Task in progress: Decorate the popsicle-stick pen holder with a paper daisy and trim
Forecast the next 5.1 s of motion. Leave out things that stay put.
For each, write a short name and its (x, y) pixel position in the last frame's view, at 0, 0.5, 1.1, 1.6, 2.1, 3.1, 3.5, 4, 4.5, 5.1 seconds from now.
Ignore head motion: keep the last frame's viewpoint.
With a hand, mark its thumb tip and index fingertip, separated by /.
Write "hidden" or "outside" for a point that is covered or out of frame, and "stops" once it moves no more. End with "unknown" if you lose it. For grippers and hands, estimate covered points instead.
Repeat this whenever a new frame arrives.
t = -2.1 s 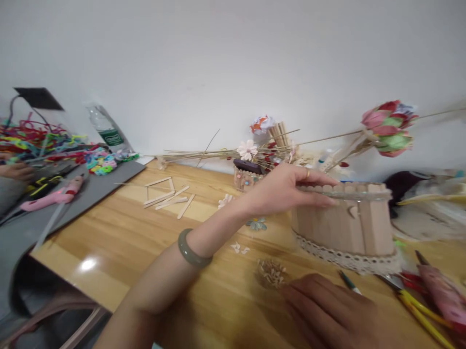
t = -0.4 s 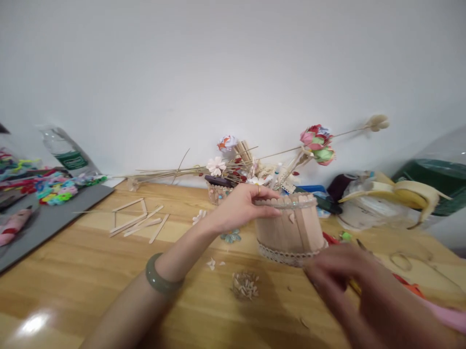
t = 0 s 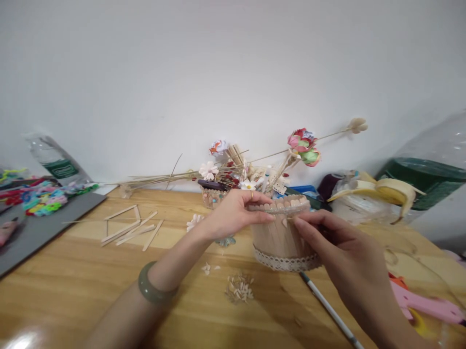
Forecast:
popsicle-stick pen holder with lace trim: (285, 235) (283, 230) (278, 213) (274, 214) (275, 216) (278, 219) (280, 231) (295, 250) (294, 247) (288, 244)
small wooden petal piece: (292, 220) (302, 251) hidden hidden hidden hidden hidden hidden hidden hidden
small wooden petal piece: hidden hidden hidden hidden hidden (211, 261) (239, 253) (303, 234) (304, 234) (300, 231)
left hand: (278, 221)/(276, 210) (277, 216)/(278, 205) (268, 202)/(269, 191) (268, 201)/(271, 190) (270, 203)/(272, 194) (272, 208)/(274, 198) (276, 219)/(278, 208) (288, 234)/(291, 222) (289, 232)/(289, 219) (284, 226)/(286, 216)
right hand: (296, 220)/(291, 226) (307, 263)/(298, 256) (214, 263)/(217, 261) (213, 263)/(217, 260) (217, 274)/(220, 270) (209, 276)/(211, 267) (269, 296)/(262, 309) (318, 245)/(309, 242) (318, 237)/(309, 237) (309, 241)/(303, 233)

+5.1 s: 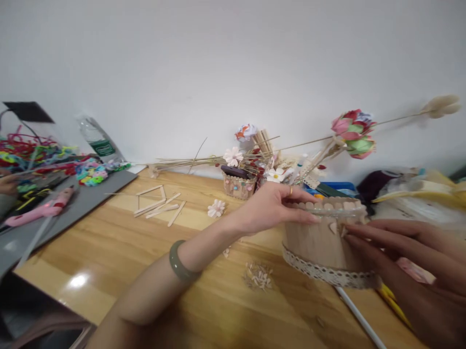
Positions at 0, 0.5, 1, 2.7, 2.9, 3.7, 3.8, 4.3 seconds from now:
popsicle-stick pen holder with lace trim: (328, 242) (319, 236) (317, 229) (326, 230) (329, 234) (336, 239) stops
small wooden petal piece: (344, 231) (341, 225) (241, 288) hidden hidden hidden hidden hidden
small wooden petal piece: hidden hidden hidden (256, 285) (355, 258) (353, 225) stops
left hand: (325, 223)/(328, 212) (317, 216)/(320, 205) (311, 207)/(314, 198) (319, 215)/(323, 203) (324, 220)/(327, 210) (327, 224)/(329, 211) (327, 223)/(329, 210) (331, 222)/(331, 211)
right hand: (355, 244)/(347, 233) (355, 239)/(340, 230) (243, 283)/(241, 286) (280, 295)/(263, 305) (379, 268)/(363, 255) (371, 228)/(355, 226) (370, 226)/(352, 224) (370, 238)/(358, 231)

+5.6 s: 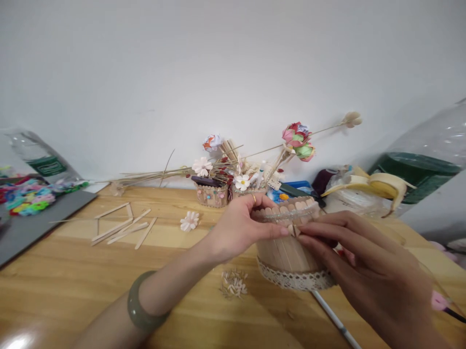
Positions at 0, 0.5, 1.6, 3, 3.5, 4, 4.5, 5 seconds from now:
popsicle-stick pen holder with lace trim: (293, 245) (293, 246) (297, 242) (299, 236) (295, 237) (298, 237) (292, 234) (290, 230)
left hand: (298, 233)/(279, 216) (296, 233)/(276, 214) (297, 227)/(276, 215) (302, 235)/(289, 233) (295, 232)/(287, 232) (298, 228)/(291, 226) (294, 232)/(289, 224) (285, 233)/(285, 221)
right hand: (307, 233)/(299, 231) (312, 235)/(299, 232) (327, 226)/(319, 216) (291, 255)/(329, 199) (288, 255)/(321, 199) unknown

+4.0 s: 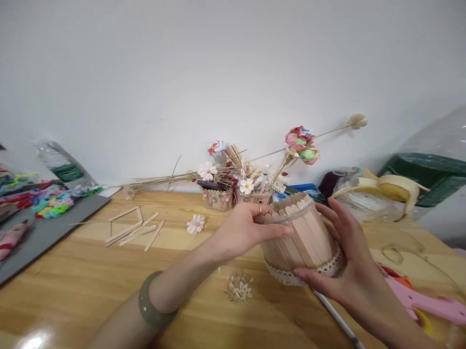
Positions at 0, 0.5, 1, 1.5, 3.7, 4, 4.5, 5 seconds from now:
popsicle-stick pen holder with lace trim: (300, 240) (295, 237) (293, 233) (286, 227) (275, 212) (273, 210) (266, 211) (264, 208)
left hand: (300, 231)/(293, 229) (296, 235)/(292, 227) (288, 236)/(288, 225) (282, 225)/(274, 219) (266, 210)/(262, 204) (265, 208)/(262, 200) (257, 213)/(253, 207) (259, 209)/(257, 200)

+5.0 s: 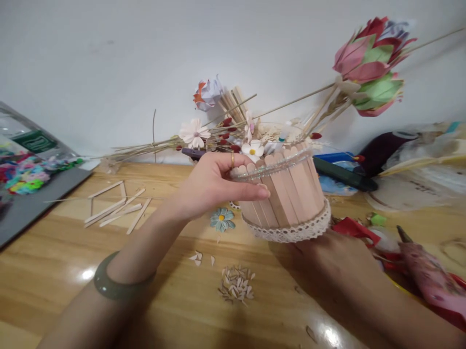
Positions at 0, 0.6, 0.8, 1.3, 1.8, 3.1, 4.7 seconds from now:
popsicle-stick pen holder with lace trim: (282, 194) (284, 195) (284, 195) (289, 201) (286, 204) (286, 205) (298, 234)
left hand: (271, 195)/(268, 178) (277, 195)/(266, 184) (277, 198)/(269, 184) (280, 204)/(272, 189) (283, 206)/(273, 192) (281, 205)/(271, 193) (302, 243)/(286, 233)
right hand: (280, 248)/(277, 231) (310, 241)/(310, 260) (317, 255)/(318, 275) (324, 283)/(315, 293) (309, 302)/(302, 306) (313, 297)/(296, 290) (313, 301)/(288, 281)

